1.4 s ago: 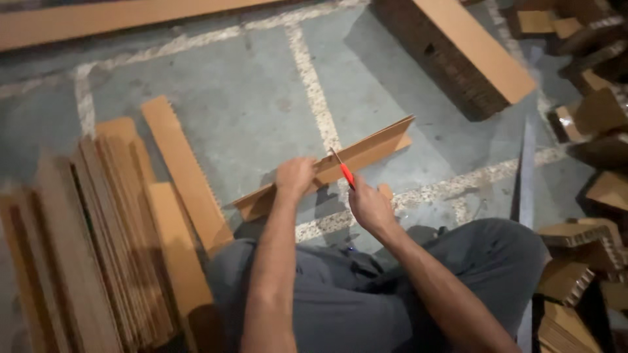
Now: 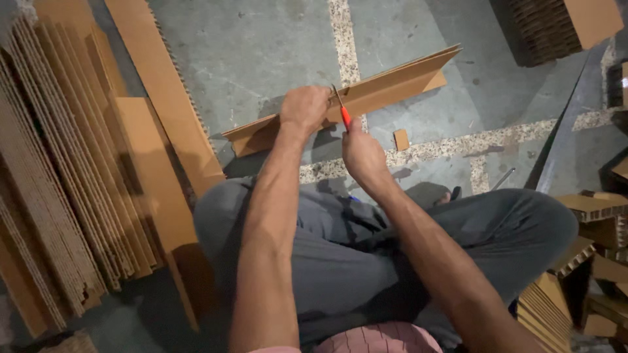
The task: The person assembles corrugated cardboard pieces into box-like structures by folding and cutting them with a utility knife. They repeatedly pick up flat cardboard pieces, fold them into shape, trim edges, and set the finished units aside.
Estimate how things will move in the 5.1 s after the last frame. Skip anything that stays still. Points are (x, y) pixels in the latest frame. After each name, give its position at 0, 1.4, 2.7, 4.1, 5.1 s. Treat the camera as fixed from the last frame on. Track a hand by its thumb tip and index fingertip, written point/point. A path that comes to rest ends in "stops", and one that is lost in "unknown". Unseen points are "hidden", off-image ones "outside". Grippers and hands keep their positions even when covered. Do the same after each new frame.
red utility knife: (345, 117) (360, 142) (368, 112) (355, 93) (397, 187)
cardboard angle strip: (353, 107) (344, 102) (354, 99) (368, 92) (348, 104)
left hand: (324, 98)/(322, 101) (322, 99)/(323, 98) (338, 89)/(347, 82) (339, 87)/(340, 90) (330, 120)/(335, 86)
right hand: (347, 133)/(355, 127) (361, 158)/(369, 154) (362, 132)/(374, 126) (360, 107)/(362, 105) (350, 89)/(342, 74)

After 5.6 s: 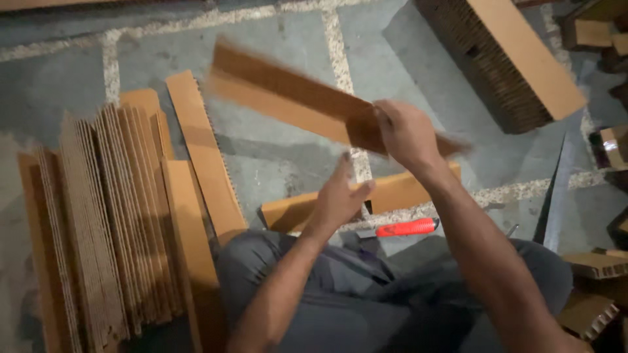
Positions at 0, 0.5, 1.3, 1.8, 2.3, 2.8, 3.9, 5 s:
cardboard angle strip: (334, 110) (385, 135) (378, 198) (382, 187) (255, 160) (342, 166) (166, 138) (198, 151)
honeycomb cardboard block: (500, 57) (500, 57) (500, 57) (500, 57) (500, 57) (500, 57) (500, 57) (540, 4)
left hand: (375, 183)/(356, 157) (366, 183)/(369, 157) (371, 212)/(383, 201) (359, 203)/(364, 184) (254, 175)/(253, 161) (312, 187)/(327, 173) (174, 158)/(173, 146) (200, 159)/(193, 157)
right hand: (378, 116)/(374, 110) (402, 162)/(391, 160) (397, 203)/(384, 183) (403, 184)/(398, 183) (372, 207)/(377, 190) (275, 128)/(259, 90) (372, 236)/(362, 232) (524, 95)/(568, 58)

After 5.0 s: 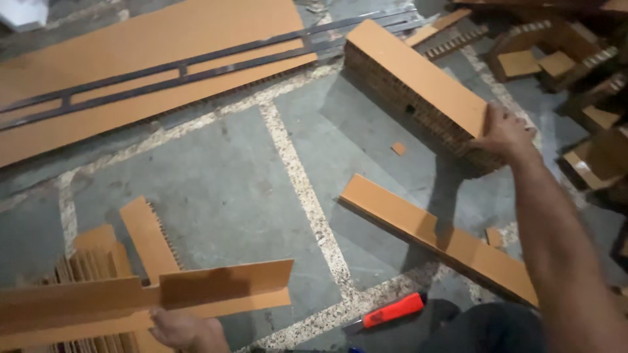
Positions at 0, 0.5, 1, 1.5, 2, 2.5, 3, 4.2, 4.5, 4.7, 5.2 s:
cardboard angle strip: (149, 302) (82, 352) outside (143, 314) (255, 277) (282, 258) (288, 256) (296, 237) (298, 237) (295, 237) (302, 239)
cardboard angle strip: (442, 238) (442, 238) (442, 238) (487, 208) (484, 188) stops
honeycomb cardboard block: (427, 96) (259, 270) (243, 328) (253, 328) (253, 328) (253, 328) (253, 328) (277, 290) (284, 286) (284, 283) (302, 276)
left hand: (149, 314)/(146, 308) outside/(102, 332) outside/(103, 352) (160, 308)/(176, 293) (186, 260)/(205, 247) (232, 258)/(208, 235) (257, 298)/(252, 241) (199, 243)/(185, 240) (199, 241)/(180, 240) (195, 242)/(183, 239) (204, 242)/(191, 237)
right hand: (464, 146)/(491, 102) (388, 228)/(379, 193) (364, 246)/(355, 229) (395, 220)/(398, 198) (322, 319)/(309, 250) (345, 283)/(326, 230) (339, 303)/(319, 244) (368, 213)/(382, 195) (385, 214)/(408, 195) (384, 214)/(403, 196) (399, 216)/(413, 199)

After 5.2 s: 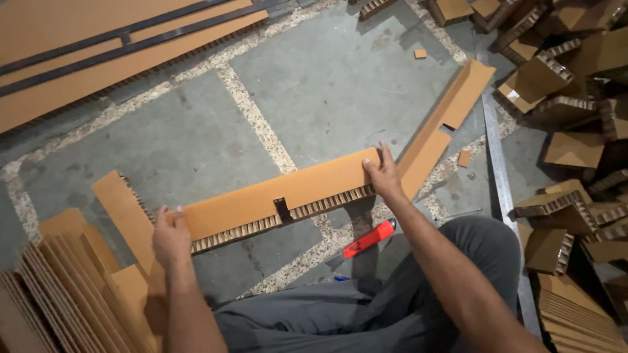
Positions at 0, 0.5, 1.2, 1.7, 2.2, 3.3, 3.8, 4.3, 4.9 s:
cardboard angle strip: (279, 194) (281, 191) (271, 178) (273, 173) (276, 175) (266, 173) (263, 174) (266, 173) (274, 168)
honeycomb cardboard block: (285, 215) (282, 216) (269, 212) (278, 197) (272, 206) (266, 196) (269, 193) (269, 194) (267, 199)
left hand: (180, 210)/(165, 207) (181, 209)/(167, 209) (174, 227)/(150, 216) (182, 217)/(158, 207) (179, 225)/(149, 222) (181, 221)/(162, 224) (179, 223)/(159, 224) (178, 220)/(161, 224) (170, 220)/(151, 222)
right hand: (367, 161)/(378, 144) (368, 158)/(371, 143) (369, 157)/(368, 136) (372, 149)/(375, 135) (365, 149)/(369, 132) (372, 146)/(374, 138) (370, 148)/(373, 139) (371, 146)/(374, 140) (365, 145)/(371, 138)

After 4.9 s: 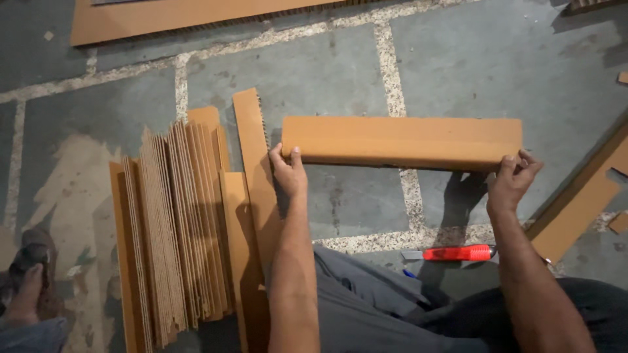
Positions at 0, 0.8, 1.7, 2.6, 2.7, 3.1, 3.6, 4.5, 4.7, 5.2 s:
cardboard angle strip: (402, 141) (389, 140) (393, 140) (404, 130) (404, 129) (404, 129) (404, 118) (391, 107) (392, 105) (507, 139)
honeycomb cardboard block: (402, 165) (393, 160) (397, 162) (407, 149) (406, 149) (405, 148) (412, 138) (403, 129) (404, 127) (504, 159)
left hand: (296, 148)/(281, 144) (301, 151)/(286, 146) (300, 149)/(283, 145) (326, 116)/(293, 120) (326, 115)/(293, 119) (326, 114)/(292, 119) (328, 106)/(295, 112) (321, 97)/(302, 114) (324, 97)/(299, 111) (416, 99)/(388, 102)
right hand: (511, 157)/(522, 153) (516, 159)/(523, 153) (514, 158)/(522, 153) (521, 104)/(526, 107) (519, 103)/(524, 105) (518, 104)/(523, 107) (520, 89)/(525, 99) (503, 88)/(515, 94) (502, 88)/(513, 94) outside

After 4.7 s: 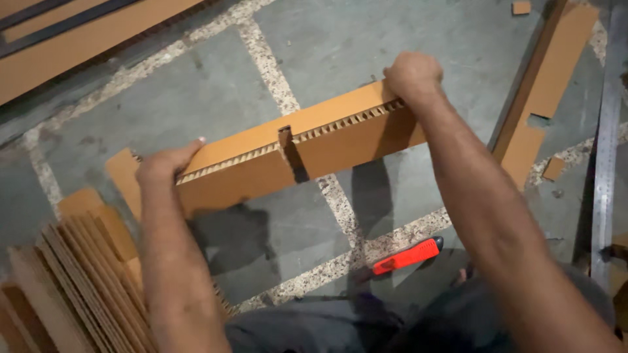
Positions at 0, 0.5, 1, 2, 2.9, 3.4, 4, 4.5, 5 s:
cardboard angle strip: (284, 125) (404, 132) (298, 177) (290, 228) (318, 208) (381, 95) (533, 35) (338, 147) (327, 165)
cardboard angle strip: (530, 118) (530, 118) (530, 118) (395, 49) outside stops
honeycomb cardboard block: (294, 158) (398, 173) (289, 180) (289, 180) (289, 180) (284, 182) (568, 139) (456, 115) (456, 115)
cardboard angle strip: (135, 275) (135, 275) (135, 275) (135, 275) (135, 275) (135, 275) (135, 275) (178, 324) outside
left hand: (203, 142)/(186, 161) (297, 121)/(273, 129) (199, 205)/(185, 214) (157, 267)/(166, 231) (175, 264)/(185, 231) (288, 196)/(294, 148) (518, 140)/(535, 124) (192, 277)/(170, 267) (191, 333)/outside
right hand: (387, 72)/(401, 73) (545, 102)/(552, 110) (429, 147)/(434, 146) (452, 120)/(444, 112) (397, 219)/(396, 204) (460, 166)/(464, 149) (552, 137)/(582, 115) (403, 168)/(402, 154) (381, 192)/(384, 178)

